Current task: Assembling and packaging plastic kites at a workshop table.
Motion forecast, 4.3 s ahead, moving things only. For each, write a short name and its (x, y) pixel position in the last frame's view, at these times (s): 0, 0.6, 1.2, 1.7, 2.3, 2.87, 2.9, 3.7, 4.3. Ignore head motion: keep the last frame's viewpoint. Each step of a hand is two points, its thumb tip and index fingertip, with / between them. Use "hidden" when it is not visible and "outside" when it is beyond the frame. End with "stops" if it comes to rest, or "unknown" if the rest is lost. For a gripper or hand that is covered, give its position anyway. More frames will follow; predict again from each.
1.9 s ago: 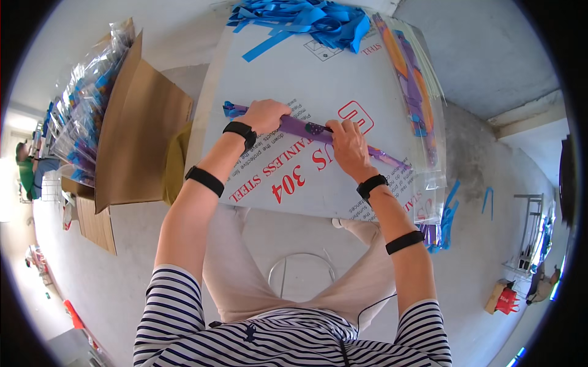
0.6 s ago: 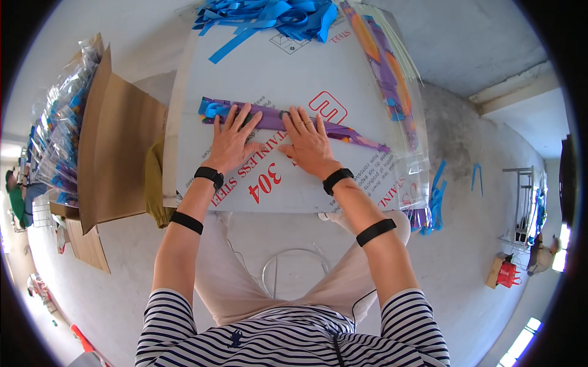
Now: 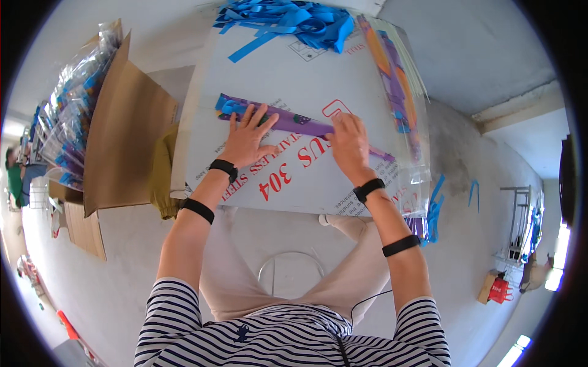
folded purple kite with blue ribbon: (299, 124) (321, 139) (322, 140) (326, 156) (296, 179) (291, 184) (294, 184) (340, 175) (340, 179)
left hand: (278, 153)/(276, 117) (311, 153)/(317, 133) (312, 151)/(298, 137) (319, 152)/(320, 149) (283, 182)/(286, 162) (291, 199)/(295, 189) (292, 197)/(295, 189) (335, 194)/(330, 191) (336, 186)/(340, 185)
right hand: (325, 136)/(333, 119) (330, 153)/(339, 143) (331, 155)/(337, 146) (336, 184)/(344, 171) (314, 206)/(309, 189) (324, 222)/(302, 215) (325, 219)/(303, 216) (360, 192)/(360, 183) (349, 201)/(353, 189)

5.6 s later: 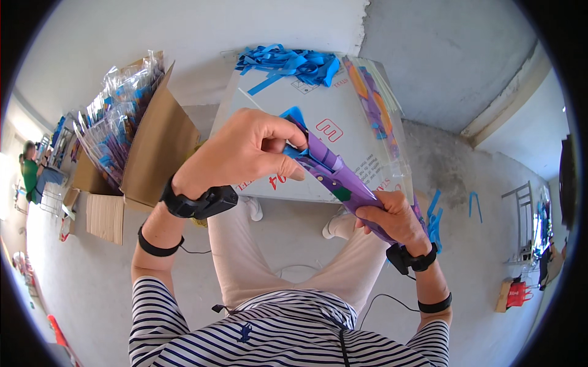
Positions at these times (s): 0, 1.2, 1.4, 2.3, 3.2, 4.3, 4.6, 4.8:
folded purple kite with blue ribbon: (347, 185) (343, 179) (342, 183) (340, 186) (341, 192) stops
left hand: (297, 172)/(297, 154) (279, 187)/(301, 154) (289, 201)/(309, 164) (290, 156)/(300, 145) (281, 175)/(296, 157) (282, 217)/(298, 186) (287, 193)/(302, 180) (285, 185)/(304, 174)
right hand: (360, 211)/(359, 215) (358, 202)/(359, 208) (355, 202)/(360, 208) (351, 209)/(347, 214) (353, 212)/(352, 217) (354, 216)/(362, 220) (354, 216)/(357, 220) (353, 216)/(354, 221)

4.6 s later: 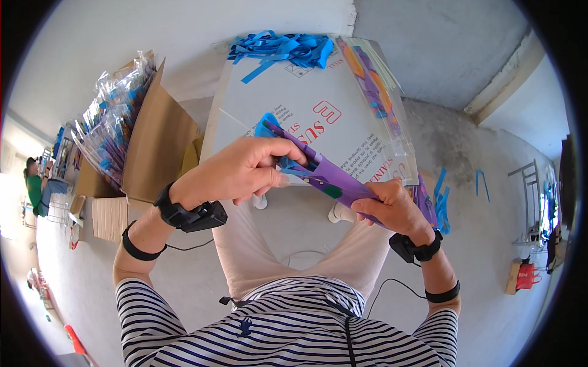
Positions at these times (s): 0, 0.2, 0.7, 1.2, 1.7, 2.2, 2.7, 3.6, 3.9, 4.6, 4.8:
folded purple kite with blue ribbon: (337, 183) (337, 183) (337, 184) (336, 180) (336, 184) (337, 188) (344, 187) (352, 197) (359, 194) (355, 199) (353, 200)
left hand: (283, 183)/(298, 168) (281, 174)/(300, 162) (279, 175)/(297, 160) (292, 150)/(287, 130) (320, 160)/(309, 125) (326, 146)/(334, 139) (325, 158)/(335, 137) (352, 177)/(355, 167) (307, 161)/(294, 135) (323, 168)/(322, 159) (321, 162)/(319, 155)
right hand: (354, 205)/(358, 209) (354, 205)/(355, 209) (353, 208)/(350, 210) (349, 207)/(346, 208) (346, 209)/(344, 213) (349, 216)/(342, 220) (351, 209)/(346, 215) (353, 207)/(346, 210) (363, 206)/(357, 212) (359, 210)/(354, 215) (357, 213)/(353, 218)

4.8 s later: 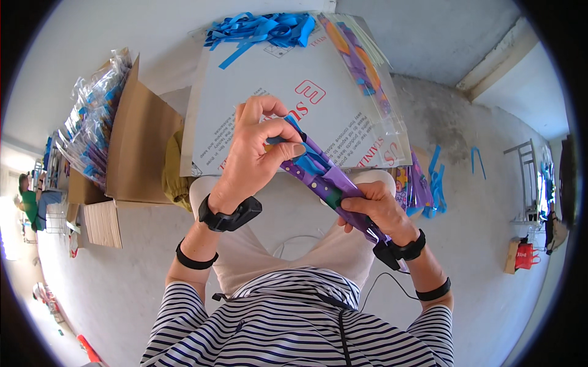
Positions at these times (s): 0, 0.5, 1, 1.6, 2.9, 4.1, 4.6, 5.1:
folded purple kite with blue ribbon: (338, 190) (356, 182) (433, 189) (425, 180) (419, 178) (403, 138) (394, 136) (364, 152)
clear plastic sleeve: hidden hidden (370, 106) (369, 99) (367, 82) (364, 103) (245, 112) (253, 149)
left hand: (300, 150)/(296, 142) (308, 133)/(296, 117) (371, 151)/(378, 143) (371, 126)/(373, 125) (374, 93)/(370, 91) (366, 97)/(363, 96) (238, 136)/(236, 136) (266, 182)/(261, 181)
right hand: (345, 203)/(340, 208) (363, 194)/(356, 199) (434, 191)/(428, 193) (425, 180)/(419, 183) (419, 180)/(414, 183) (404, 136)/(397, 140) (393, 137)/(389, 140) (364, 153)/(357, 154)

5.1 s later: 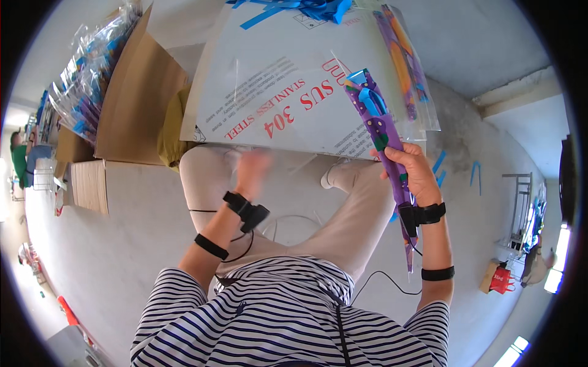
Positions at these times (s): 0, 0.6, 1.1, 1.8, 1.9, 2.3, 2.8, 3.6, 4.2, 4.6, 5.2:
folded purple kite with blue ribbon: (388, 147) (349, 164) (389, 195) (550, 163) (541, 154) (328, 184) (354, 130) (406, 115) (392, 128) (403, 141) (409, 150)
clear plastic sleeve: (262, 119) (282, 128) (305, 139) (387, 185) (343, 172) (300, 56) (285, 110) (283, 103) (299, 100) (306, 114) (322, 121)
left hand: (271, 157)/(265, 155) (319, 163)/(320, 164) (327, 190)/(354, 149) (348, 242)/(360, 232) (337, 215)/(337, 209) (307, 18)/(304, 53) (208, 20)/(210, 30) (276, 106)/(274, 86) (322, 124)/(324, 105) (311, 124)/(309, 107) (336, 142)/(333, 139)
right hand: (388, 149)/(379, 148) (353, 171)/(346, 175) (399, 218)/(393, 218) (546, 190)/(528, 200) (536, 167)/(527, 182) (350, 200)/(327, 176) (362, 140)/(353, 143) (402, 114)/(396, 119) (392, 132)/(387, 135) (402, 143)/(397, 147) (408, 152)/(403, 154)

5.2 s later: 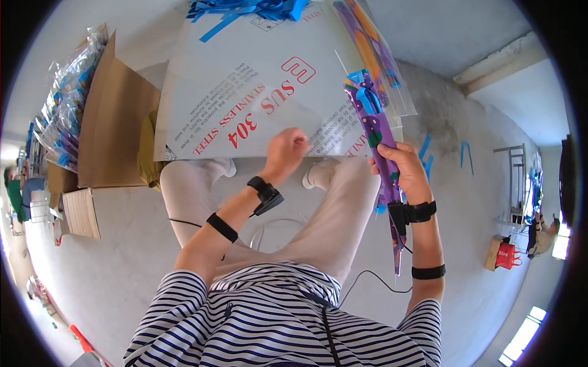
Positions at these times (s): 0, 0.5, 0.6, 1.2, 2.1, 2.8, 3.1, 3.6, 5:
folded purple kite with blue ribbon: (381, 142) (393, 160) (387, 161) (362, 151) (355, 163) (350, 179) (337, 202) (357, 182) (336, 191)
clear plastic sleeve: (289, 124) (302, 124) (306, 128) (313, 146) (313, 148) (302, 144) (305, 149) (312, 149) (285, 134)
left hand: (306, 143)/(303, 140) (332, 146)/(326, 142) (330, 145)/(323, 144) (321, 174)/(312, 181) (326, 162)/(330, 166) (327, 168)/(330, 167) (319, 162)/(328, 168) (297, 147)/(312, 152) (187, 98)/(231, 104)
right hand: (380, 144)/(375, 148) (392, 163)/(386, 165) (388, 163)/(381, 164) (362, 152)/(353, 154) (356, 167)/(350, 169) (354, 192)/(352, 192) (355, 207)/(357, 204) (333, 188)/(339, 188) (355, 196)/(353, 191)

